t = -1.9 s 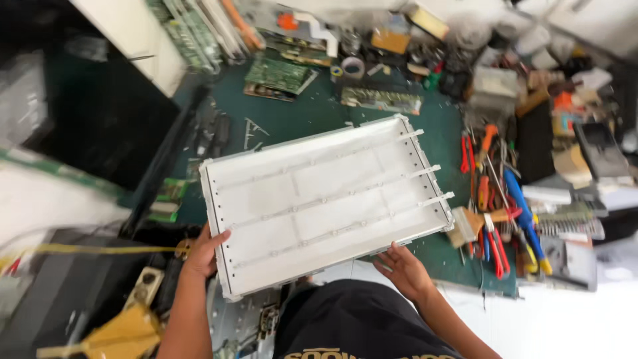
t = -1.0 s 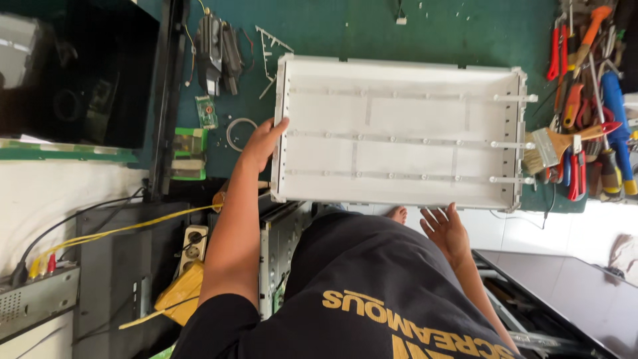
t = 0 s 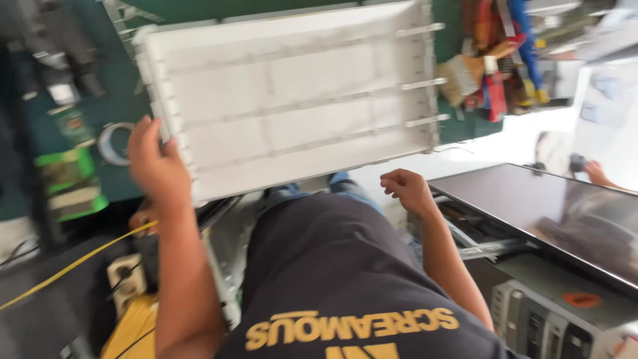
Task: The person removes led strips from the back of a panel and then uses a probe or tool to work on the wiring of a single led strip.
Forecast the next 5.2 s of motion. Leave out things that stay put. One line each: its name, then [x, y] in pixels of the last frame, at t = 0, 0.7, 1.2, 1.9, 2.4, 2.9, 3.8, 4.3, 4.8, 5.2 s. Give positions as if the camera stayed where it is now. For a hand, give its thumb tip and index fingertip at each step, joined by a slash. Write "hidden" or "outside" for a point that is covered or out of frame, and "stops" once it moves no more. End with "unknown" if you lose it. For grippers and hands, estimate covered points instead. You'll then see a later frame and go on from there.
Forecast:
white TV backlight panel tray: [294, 100] [299, 101] [304, 101] [304, 101] [304, 101] [304, 101] [306, 111] [314, 71] outside outside
white LED strip: [319, 140] [323, 144] [321, 145] [320, 137] [322, 113] [322, 103] [353, 56] [435, 62] [547, 71] outside
white LED strip: [311, 104] [319, 105] [315, 106] [315, 106] [315, 106] [320, 99] [353, 53] [439, 62] [561, 73] outside
white LED strip: [304, 48] [310, 51] [305, 55] [305, 55] [305, 55] [305, 55] [346, 49] [436, 58] [563, 72] outside
left hand: [175, 142]/[158, 125] [244, 169]/[246, 161] [279, 181]/[271, 172] [292, 192]/[291, 186] [290, 194]/[287, 191] [292, 190]/[291, 187] [302, 181]/[307, 186] [284, 120]/[304, 112] outside outside
right hand: [383, 189]/[385, 184] [423, 99]/[426, 88] [394, 124]/[393, 100] [367, 135]/[355, 116] [364, 119]/[355, 101] [361, 100]/[362, 95] [383, 60]/[381, 45] unknown

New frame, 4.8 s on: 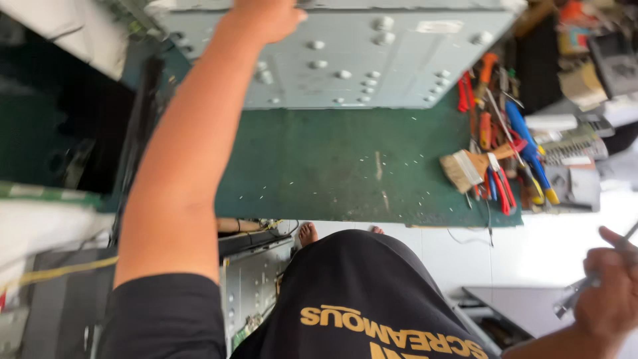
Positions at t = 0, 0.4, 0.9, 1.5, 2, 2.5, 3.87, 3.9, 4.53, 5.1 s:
white TV backlight panel tray: [339, 55] [310, 55] [334, 101] [323, 175] [324, 164] stops
white LED strip: [511, 161] [616, 176] [566, 161] [490, 139] [377, 164] [392, 164] [375, 191] [370, 192] [349, 177] [347, 169]
white LED strip: [517, 161] [628, 179] [575, 162] [502, 139] [376, 177] [390, 181] [375, 206] [372, 207] [357, 170] [356, 161]
white LED strip: [521, 162] outside [584, 166] [494, 142] [373, 151] [385, 154] [375, 188] [372, 189] [350, 166] [350, 157]
left hand: [304, 19]/[292, 9] [279, 13]/outside [293, 113]/[297, 99] [300, 228]/[312, 230] [261, 200]/[260, 194] [211, 141]/[212, 147] [205, 118]/[210, 114] [207, 127]/[213, 125] [243, 190]/[242, 185] [245, 192]/[239, 186]

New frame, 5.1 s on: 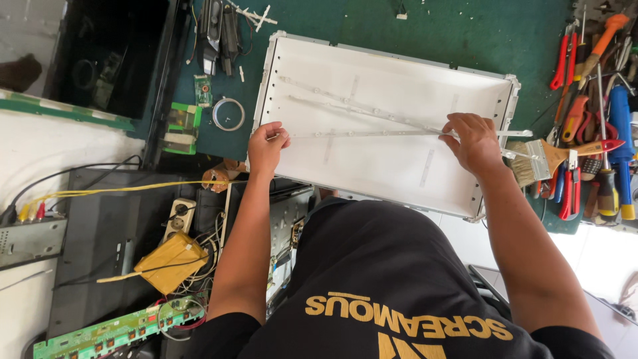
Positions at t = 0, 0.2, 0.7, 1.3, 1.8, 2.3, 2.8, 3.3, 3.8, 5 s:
white LED strip: [404, 133] [399, 132] [391, 150] [377, 166] [375, 155] [366, 119] [620, 123] [617, 153] [566, 113] [522, 121]
white LED strip: [411, 124] [407, 124] [414, 127] [396, 142] [387, 132] [386, 131] [386, 131] [386, 131] [386, 131] [386, 145]
white LED strip: [409, 120] [404, 120] [408, 122] [391, 126] [389, 105] [393, 105] [395, 104] [407, 100] [396, 99] [394, 95]
left hand: [286, 138]/[280, 129] [282, 136]/[276, 129] [268, 148]/[268, 141] [257, 166]/[258, 160] [250, 163]/[250, 156] [224, 144]/[220, 117] [393, 123]/[408, 116] [412, 110]/[414, 109] [405, 130]/[413, 105] [396, 130]/[406, 113]
right hand: [447, 141]/[446, 135] [450, 140]/[448, 135] [452, 144]/[454, 137] [424, 159]/[424, 152] [421, 152]/[424, 149] [460, 155]/[461, 142] [576, 218]/[578, 214] [548, 257]/[554, 253] [525, 212]/[537, 207] [440, 161]/[432, 144]

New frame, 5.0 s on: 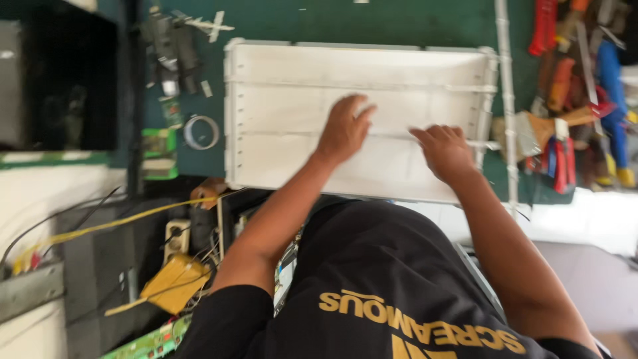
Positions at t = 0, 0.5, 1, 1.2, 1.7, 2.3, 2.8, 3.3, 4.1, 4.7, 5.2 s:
white LED strip: [369, 137] [376, 157] [371, 158] [369, 157] [368, 157] [360, 158] stops
white LED strip: [364, 86] [364, 86] [364, 86] [364, 86] [364, 86] [364, 86] [363, 91] [360, 108] [364, 132] stops
left hand: [372, 124]/[379, 107] [316, 169]/[314, 152] [317, 177]/[310, 156] stops
right hand: [423, 149]/[413, 133] [424, 177]/[416, 162] [415, 172]/[412, 162] [414, 170]/[412, 163] [412, 169]/[412, 163] [410, 159]/[414, 145] [414, 108]/[411, 89] [421, 129]/[417, 120] [420, 144]/[414, 138] [417, 143]/[413, 133] [419, 145]/[417, 130]

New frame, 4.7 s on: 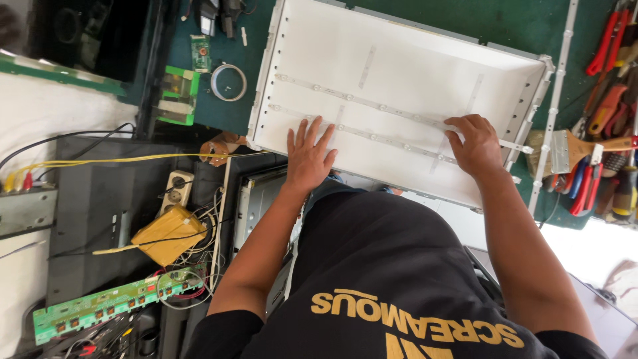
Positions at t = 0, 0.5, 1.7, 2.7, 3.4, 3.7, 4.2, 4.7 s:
white LED strip: [553, 105] [553, 105] [567, 112] [423, 87] [406, 75] [407, 74] [410, 77] [409, 79]
right hand: [448, 135]/[446, 124] [450, 137]/[451, 122] [559, 112]/[575, 104] [409, 97]/[405, 88] [393, 84]/[389, 78] [390, 83]/[388, 77] [392, 83]/[390, 76] [422, 81]/[425, 66]

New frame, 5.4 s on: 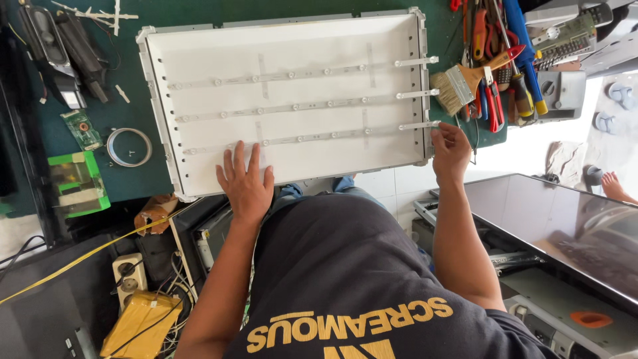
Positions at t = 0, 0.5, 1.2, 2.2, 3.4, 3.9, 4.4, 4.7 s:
right hand: [436, 136]/[441, 130] [430, 126]/[439, 120] [434, 130]/[442, 128] [436, 131]/[445, 124] [430, 133]/[443, 130] [376, 109]/[376, 98] [356, 102]/[353, 90] [354, 83]/[347, 71]

